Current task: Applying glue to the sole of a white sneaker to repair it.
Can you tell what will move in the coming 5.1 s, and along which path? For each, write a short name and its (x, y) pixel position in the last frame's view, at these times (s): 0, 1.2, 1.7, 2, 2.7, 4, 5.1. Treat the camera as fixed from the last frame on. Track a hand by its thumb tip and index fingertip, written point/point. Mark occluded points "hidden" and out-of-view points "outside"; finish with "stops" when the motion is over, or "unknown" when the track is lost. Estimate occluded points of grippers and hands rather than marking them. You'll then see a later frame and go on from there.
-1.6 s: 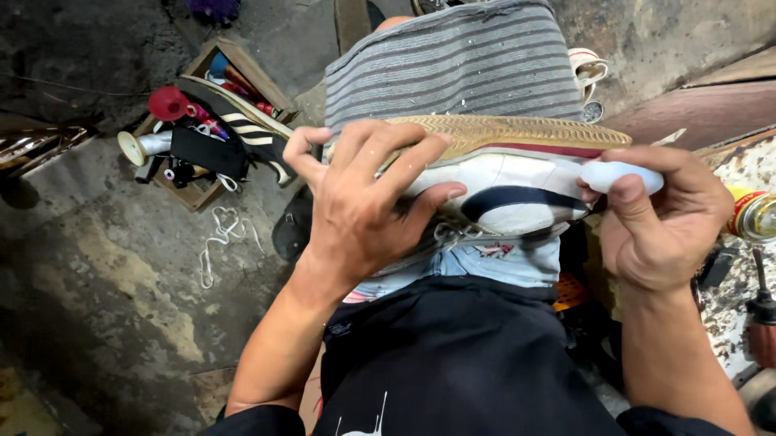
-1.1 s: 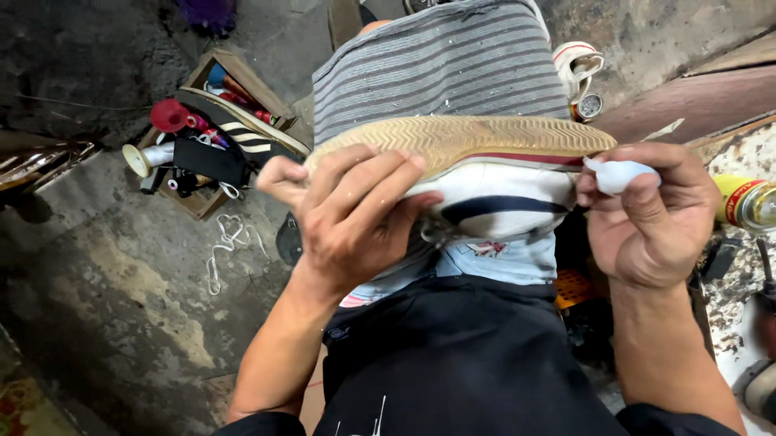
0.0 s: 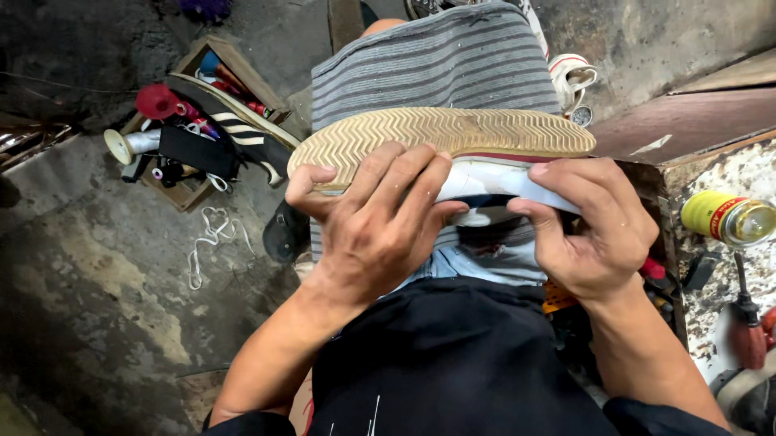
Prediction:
white sneaker with navy swoosh and tan sole: (446, 157) (440, 158) (453, 160) (466, 159) (462, 160) (439, 158) (457, 128)
small white glue bottle with thin nozzle: (546, 191) (575, 199) (604, 206) (618, 207) (627, 183) (603, 195) (660, 300)
left hand: (464, 191)/(445, 161) (468, 185)/(449, 159) (478, 185)/(456, 154) (490, 182)/(460, 150) (508, 193)/(474, 145) (479, 181)/(467, 133) (506, 262)/(485, 235)
right hand: (520, 193)/(541, 176) (566, 190)/(578, 181) (593, 191)/(606, 186) (596, 193)/(620, 188) (536, 203)/(608, 184) (510, 183)/(579, 186) (578, 244)/(612, 290)

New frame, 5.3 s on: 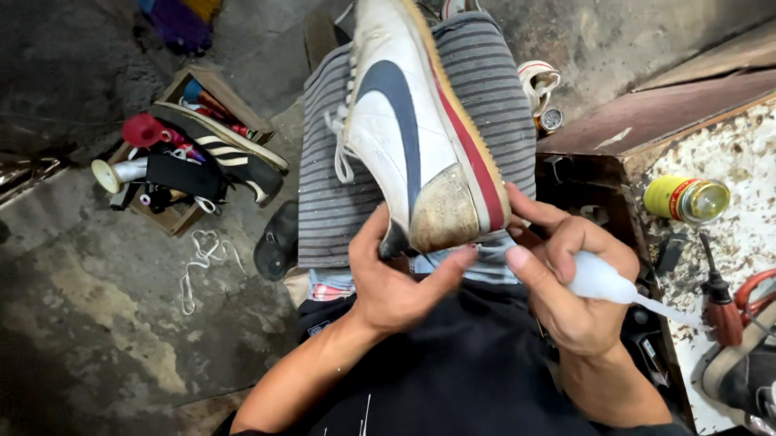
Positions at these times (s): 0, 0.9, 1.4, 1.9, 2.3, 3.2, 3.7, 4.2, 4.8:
white sneaker with navy swoosh and tan sole: (418, 127) (332, 167) (324, 193) (329, 193) (330, 195) (349, 179) (354, 176) (360, 174) (353, 168)
small white glue bottle with thin nozzle: (599, 280) (510, 274) (573, 230) (512, 252) (518, 246) (510, 205) (521, 182) (510, 212) (551, 178)
left hand: (473, 251)/(434, 217) (400, 242)/(300, 183) (389, 261)/(309, 186) (399, 257)/(321, 183) (401, 260)/(324, 185) (400, 255)/(329, 182) (411, 251)/(333, 180) (420, 253)/(339, 179) (416, 234)/(318, 164)
right hand: (518, 253)/(556, 279) (468, 293)/(486, 278) (533, 253)/(580, 195) (510, 275)/(493, 279) (535, 286)/(509, 242) (499, 221)/(520, 200) (499, 194)/(529, 171) (502, 212)/(517, 197) (544, 192)/(553, 158)

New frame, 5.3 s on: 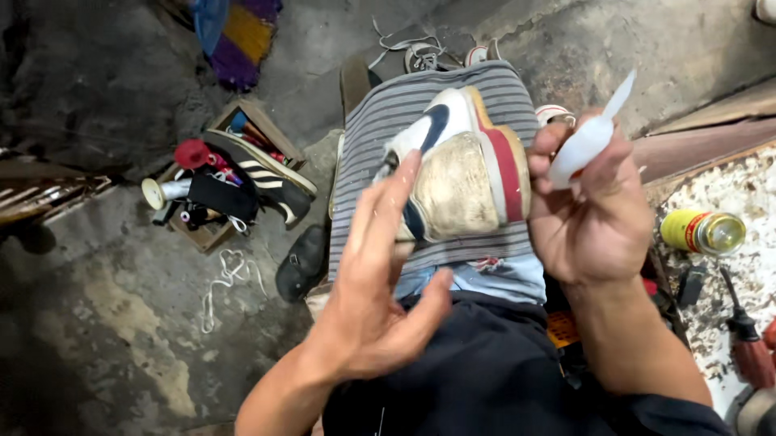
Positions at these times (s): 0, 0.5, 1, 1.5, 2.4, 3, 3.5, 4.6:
white sneaker with navy swoosh and tan sole: (458, 163) (503, 197) (502, 206) (495, 212) (464, 206) (440, 205) (428, 205) (440, 203)
small white glue bottle with thin nozzle: (582, 148) (605, 142) (709, 228) (673, 265) (630, 248) (571, 210) (556, 197) (524, 208)
left hand: (447, 262)/(416, 159) (485, 313)/(482, 170) (528, 309)/(521, 180) (524, 313)/(517, 187) (483, 301)/(451, 193) (448, 302)/(403, 200) (430, 307)/(376, 206) (450, 300)/(387, 185)
right hand: (614, 147)/(579, 127) (640, 135)/(614, 117) (658, 236)/(710, 196) (627, 287)/(668, 229) (594, 268)/(622, 216) (544, 218)/(559, 187) (526, 200)/(539, 176) (539, 213)/(525, 195)

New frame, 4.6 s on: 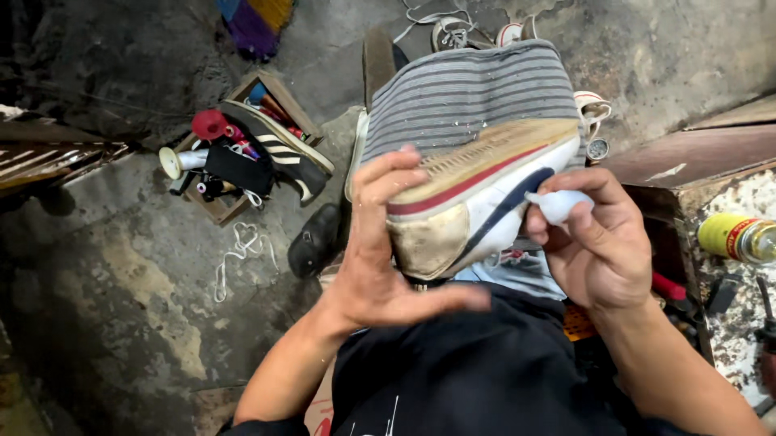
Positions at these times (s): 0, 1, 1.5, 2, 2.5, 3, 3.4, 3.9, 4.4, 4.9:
white sneaker with navy swoosh and tan sole: (473, 196) (494, 211) (493, 204) (493, 201) (491, 199) (495, 191) (495, 187) (486, 185) (473, 185) (467, 183)
small white glue bottle with thin nozzle: (561, 206) (607, 259) (610, 240) (624, 210) (634, 186) (649, 172) (635, 175) (640, 166) (655, 159) (660, 160)
left hand: (479, 301)/(421, 175) (503, 284)/(466, 222) (498, 276)/(456, 214) (490, 267)/(447, 203) (483, 260)/(439, 196) (480, 255)/(431, 190) (469, 255)/(422, 186) (444, 253)/(396, 193) (418, 249)/(373, 192) (407, 240)/(366, 186)
right hand: (578, 212)/(563, 192) (588, 268)/(608, 234) (596, 241)/(615, 215) (600, 207)/(621, 190) (612, 176)/(633, 169) (624, 162)/(643, 156) (615, 166)/(631, 157) (620, 157)/(634, 149) (634, 153)/(648, 147) (638, 153)/(651, 145)

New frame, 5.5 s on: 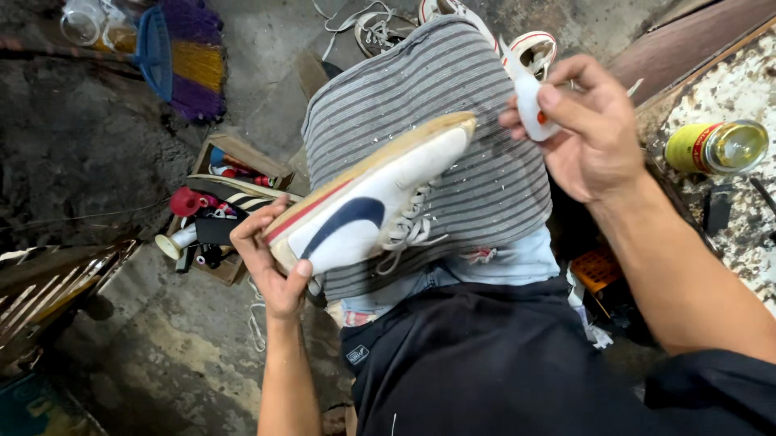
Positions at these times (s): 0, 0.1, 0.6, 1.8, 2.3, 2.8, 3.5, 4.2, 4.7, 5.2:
white sneaker with navy swoosh and tan sole: (366, 200) (367, 197) (375, 177) (405, 185) (407, 189) (431, 189) (458, 243) (452, 258) (449, 257) (444, 249)
small white glue bottle with thin nozzle: (533, 107) (516, 105) (518, 117) (588, 171) (617, 168) (660, 162) (640, 233) (655, 242) (654, 214) (647, 89)
left hand: (303, 262)/(268, 224) (302, 257)/(270, 217) (438, 187)/(387, 137) (509, 189)/(454, 156) (506, 187)/(455, 152) (506, 206)/(477, 168) (436, 261)/(428, 204) (446, 254)/(435, 213) (434, 227)/(425, 190) (413, 236)/(401, 197)
right hand: (539, 96)/(551, 79) (528, 92)/(527, 76) (533, 105)/(526, 88) (576, 162)/(577, 153) (604, 164)/(610, 149) (723, 141)/(627, 150) (499, 260)/(584, 238) (494, 262)/(599, 252) (505, 230)/(584, 225) (537, 117)/(568, 128)

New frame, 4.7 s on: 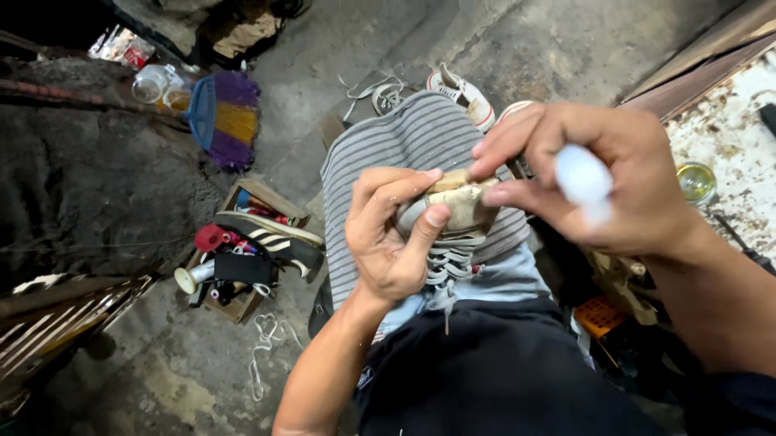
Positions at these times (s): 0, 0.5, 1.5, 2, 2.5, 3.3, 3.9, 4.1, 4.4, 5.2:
white sneaker with navy swoosh and tan sole: (451, 224) (447, 222) (388, 256) (391, 250) (389, 284) (402, 290) (404, 291) (403, 291) (408, 290) (422, 280)
small white glue bottle with thin nozzle: (583, 178) (577, 108) (496, 226) (499, 222) (544, 204) (566, 266) (584, 271) (584, 272) (578, 274) (571, 260)
left hand: (440, 205)/(433, 180) (424, 211)/(416, 184) (391, 261)/(384, 227) (396, 251)/(397, 216) (392, 257)/(394, 239) (414, 271)/(414, 248) (419, 269)/(419, 247) (420, 270)/(419, 249) (429, 269)/(423, 248) (445, 249)/(433, 234)
right hand: (490, 199)/(541, 190) (510, 130)/(530, 135) (429, 262)/(474, 227) (427, 256)/(479, 224) (551, 213)/(539, 194) (543, 275)/(567, 236) (590, 279)/(588, 260) (601, 273)/(591, 258) (578, 268)/(587, 268) (577, 273)/(575, 250)

